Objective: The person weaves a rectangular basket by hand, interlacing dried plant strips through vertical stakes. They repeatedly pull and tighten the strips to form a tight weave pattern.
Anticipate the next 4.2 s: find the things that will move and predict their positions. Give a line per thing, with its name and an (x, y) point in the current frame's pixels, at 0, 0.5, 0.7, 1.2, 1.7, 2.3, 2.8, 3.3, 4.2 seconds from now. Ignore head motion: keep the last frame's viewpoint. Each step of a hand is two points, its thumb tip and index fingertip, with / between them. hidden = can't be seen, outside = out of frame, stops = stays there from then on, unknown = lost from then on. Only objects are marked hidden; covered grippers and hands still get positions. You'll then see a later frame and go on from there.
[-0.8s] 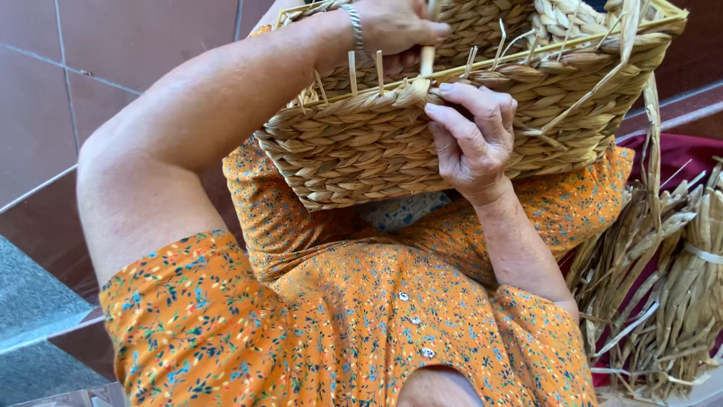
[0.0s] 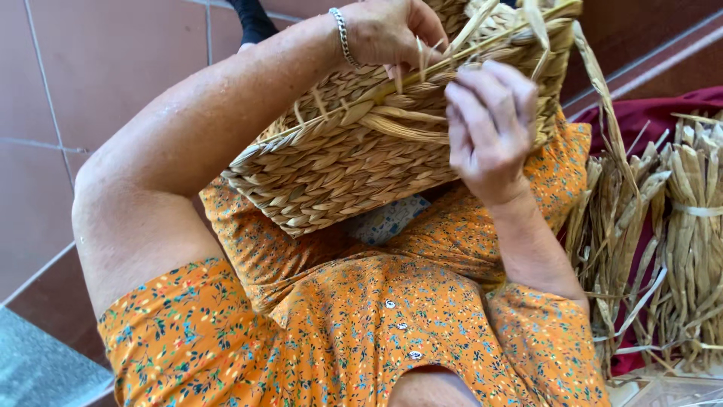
rectangular woven basket: (390, 124) (383, 128) (380, 129) (375, 121) (396, 110) (405, 102) (418, 105) (387, 109) (392, 114)
dried plant strip: (472, 27) (473, 17) (462, 13) (471, 0) outside (454, 31) (439, 70) (424, 109) (425, 84)
left hand: (444, 59)/(441, 59) (443, 59)/(447, 56) (441, 59)/(435, 64) (439, 36)/(453, 8) (381, 27)/outside (287, 94)/(282, 104) (289, 78)/(279, 97) (288, 63)/(278, 70) (298, 59)/(289, 30)
right hand: (442, 102)/(446, 89) (448, 95)/(455, 73) (447, 89)/(455, 74) (460, 51)/(454, 40) (473, 43)/(477, 47) outside (358, 3)/(365, 14) (424, 130)/(447, 144) (469, 82)/(459, 80)

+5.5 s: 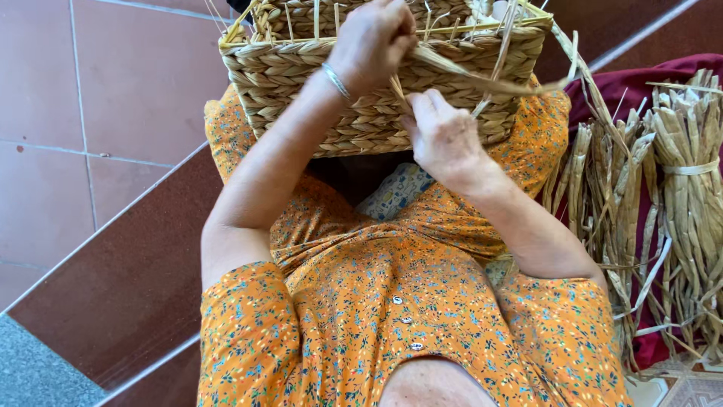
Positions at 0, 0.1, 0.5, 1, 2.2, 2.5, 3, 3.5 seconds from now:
dried plant strip: (486, 81) (500, 89) (467, 48) (498, 37) (545, 69) (559, 69) (576, 69) (549, 114)
dried plant strip: (407, 104) (410, 75) (436, 88) (438, 79) (513, 105) (524, 106) (596, 86) (589, 84)
left hand: (409, 36)/(407, 30) (396, 44)/(410, 37) (411, 72)/(403, 52) (399, 58)/(402, 50) (411, 19)/(418, 16) (411, 57)/(436, 29) (437, 55)/(440, 37) (441, 24)/(426, 22)
right hand: (410, 109)/(415, 93) (421, 91)/(422, 79) (448, 45)/(447, 37) (428, 43)/(461, 42) (517, 130)/(537, 109) (470, 80)/(481, 82) (468, 47)/(494, 40) (458, 61)/(479, 68)

